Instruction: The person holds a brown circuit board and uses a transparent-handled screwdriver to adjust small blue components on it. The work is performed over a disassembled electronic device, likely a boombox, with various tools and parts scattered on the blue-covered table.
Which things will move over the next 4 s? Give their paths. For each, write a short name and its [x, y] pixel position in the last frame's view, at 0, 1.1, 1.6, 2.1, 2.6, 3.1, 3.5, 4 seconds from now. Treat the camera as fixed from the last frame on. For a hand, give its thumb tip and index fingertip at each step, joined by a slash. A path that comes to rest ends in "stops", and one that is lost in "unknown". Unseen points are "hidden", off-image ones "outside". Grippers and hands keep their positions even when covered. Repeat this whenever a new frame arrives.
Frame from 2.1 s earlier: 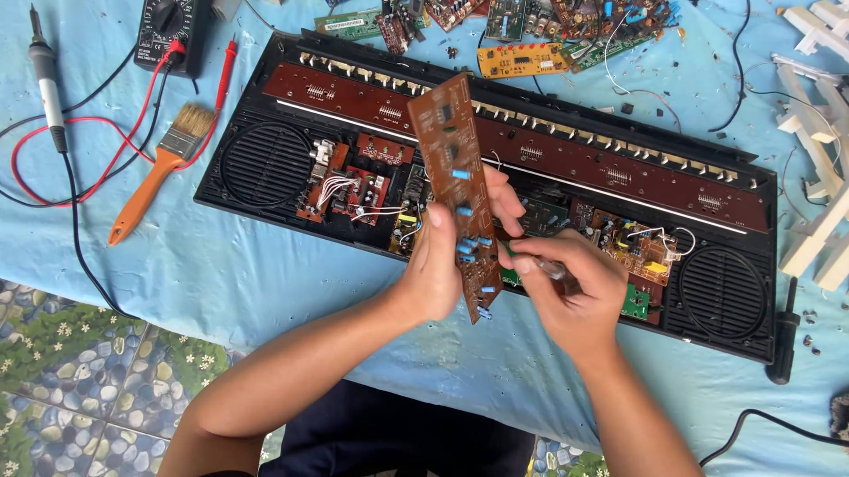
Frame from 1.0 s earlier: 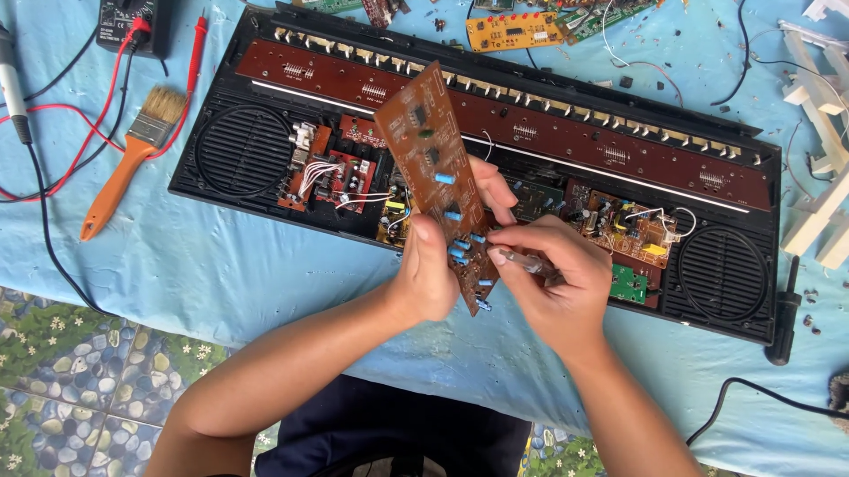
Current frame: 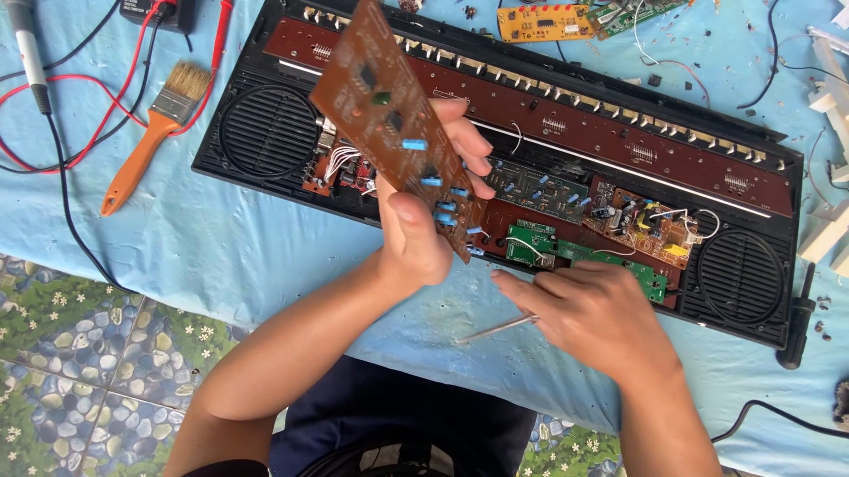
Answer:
long brown circuit board: [405, 139] [422, 150] [447, 138] [485, 168] [507, 206] [504, 202] [508, 203] [512, 203]
transparent-handled screwdriver: [536, 317] [669, 239] [673, 77] [723, 209] [662, 263] [625, 283] [621, 294] [624, 295]
left hand: [404, 207]/[462, 113] [403, 199]/[475, 120] [396, 126]/[507, 104] [445, 140]/[546, 145] [474, 170]/[551, 201] [466, 170]/[543, 200] [469, 171]/[547, 201] [471, 173]/[552, 199]
right hand: [536, 294]/[500, 280] [628, 222]/[632, 212] [699, 56]/[706, 36] [789, 231]/[725, 221] [663, 257]/[567, 263] [594, 256]/[546, 263] [604, 261]/[550, 270] [618, 266]/[552, 272]

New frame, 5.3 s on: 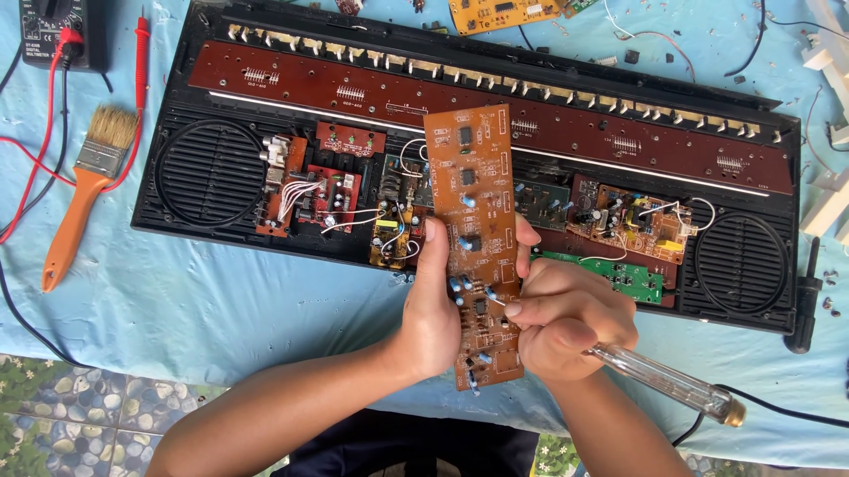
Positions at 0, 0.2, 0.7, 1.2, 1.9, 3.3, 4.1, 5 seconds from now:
transparent-handled screwdriver: [606, 352] [615, 350] [614, 352] [618, 356] [612, 359] [614, 361] [596, 380] [598, 387]
right hand: [581, 340]/[520, 314] [593, 328]/[532, 318] [590, 323]/[530, 315] [609, 331]/[533, 317] [588, 343]/[528, 317] [600, 342]/[531, 317] [557, 366]/[519, 320] [569, 374]/[522, 332]

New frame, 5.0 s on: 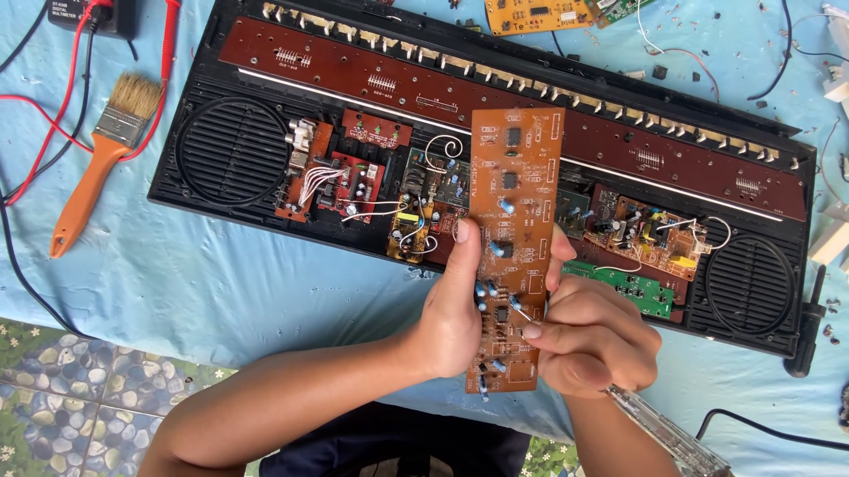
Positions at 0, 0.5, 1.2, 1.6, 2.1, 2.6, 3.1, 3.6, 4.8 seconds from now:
transparent-handled screwdriver: [620, 395] [628, 402] [636, 400] [629, 391] [628, 389] [622, 394] [630, 390] [625, 384] [633, 391]
right hand: [594, 380]/[540, 336] [605, 381]/[544, 339] [629, 387]/[548, 342] [620, 367]/[552, 340] [627, 370]/[550, 335] [601, 377]/[542, 335] [611, 371]/[540, 339] [608, 357]/[543, 333] [622, 354]/[555, 339]

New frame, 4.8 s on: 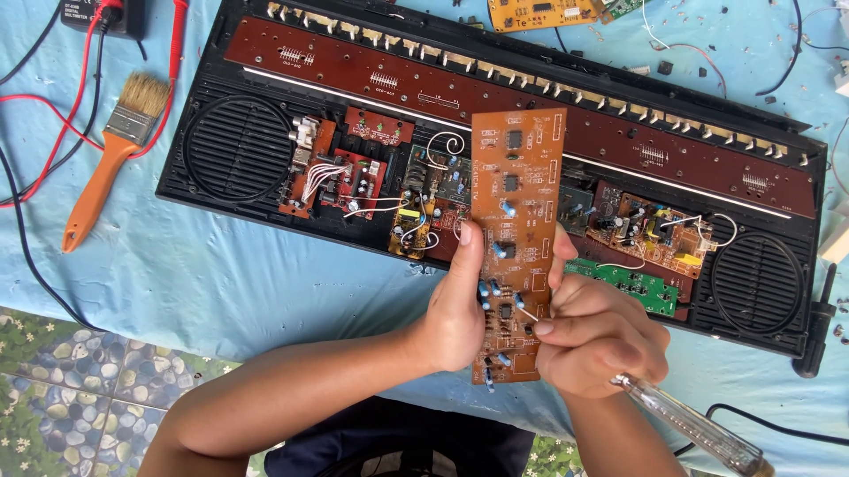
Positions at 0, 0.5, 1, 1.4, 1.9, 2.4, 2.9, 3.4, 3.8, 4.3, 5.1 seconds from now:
right hand: [619, 348]/[554, 334] [603, 363]/[542, 329] [601, 370]/[542, 331] [608, 364]/[553, 332] [605, 368]/[542, 333] [615, 361]/[544, 333] [596, 356]/[540, 330] [606, 347]/[551, 336] [618, 347]/[546, 332] [616, 338]/[555, 335] [623, 362]/[550, 332]

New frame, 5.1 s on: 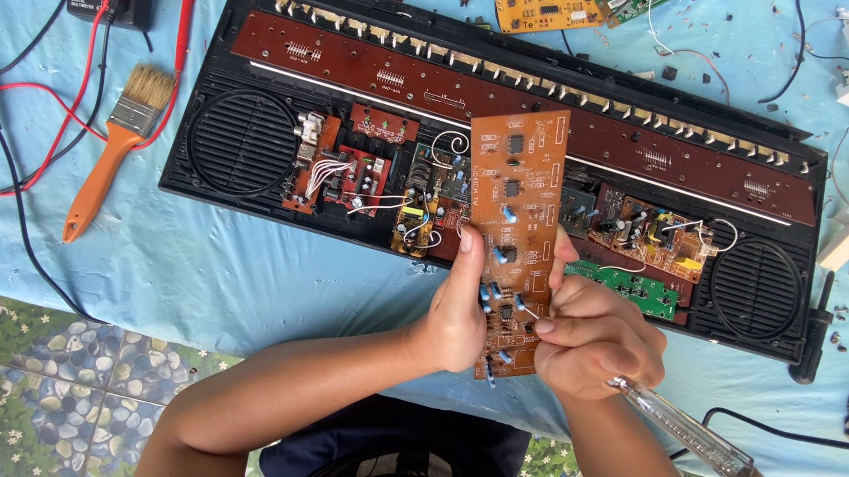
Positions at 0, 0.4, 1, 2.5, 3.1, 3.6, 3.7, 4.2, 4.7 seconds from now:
transparent-handled screwdriver: [627, 387] [629, 392] [619, 383] [646, 376] [638, 367] [632, 383] [638, 382] [643, 376] [648, 375]
right hand: [625, 364]/[551, 334] [624, 367]/[550, 335] [598, 356]/[551, 333] [655, 349]/[567, 347] [640, 347]/[552, 335] [626, 370]/[562, 341] [640, 361]/[558, 347] [649, 353]/[561, 344] [661, 352]/[561, 340]

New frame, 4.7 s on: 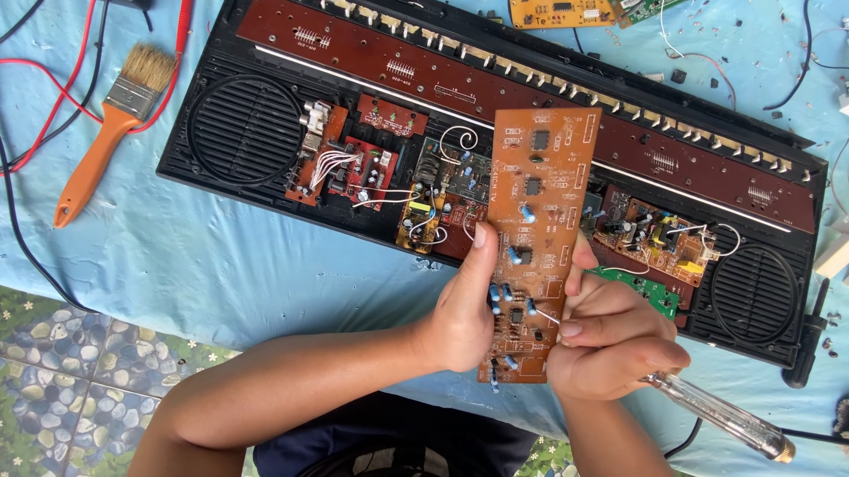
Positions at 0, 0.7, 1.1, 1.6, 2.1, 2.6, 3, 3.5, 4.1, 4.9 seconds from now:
long brown circuit board: [531, 246] [535, 248] [532, 245] [530, 245] [526, 240] [514, 228] [426, 113] [464, 211] [443, 296] [484, 309]
transparent-handled screwdriver: [659, 380] [647, 416] [644, 393] [657, 386] [721, 344] [758, 374] [749, 363] [707, 397] [610, 397] [583, 426]
left hand: [477, 226]/[582, 264] [483, 235]/[587, 269] [481, 226]/[582, 263] [476, 229]/[582, 262] [583, 295]/[583, 245] [594, 275]/[582, 233] [582, 142]/[556, 101] [402, 175]/[547, 144] [396, 310]/[495, 301] [443, 311]/[519, 330]
right hand: [674, 358]/[571, 343] [636, 416]/[559, 340] [642, 366]/[566, 343] [665, 371]/[571, 345] [777, 337]/[655, 317] [807, 361]/[669, 327] [793, 339]/[667, 312] [711, 374]/[632, 312] [588, 392]/[516, 375] [551, 385]/[510, 381]

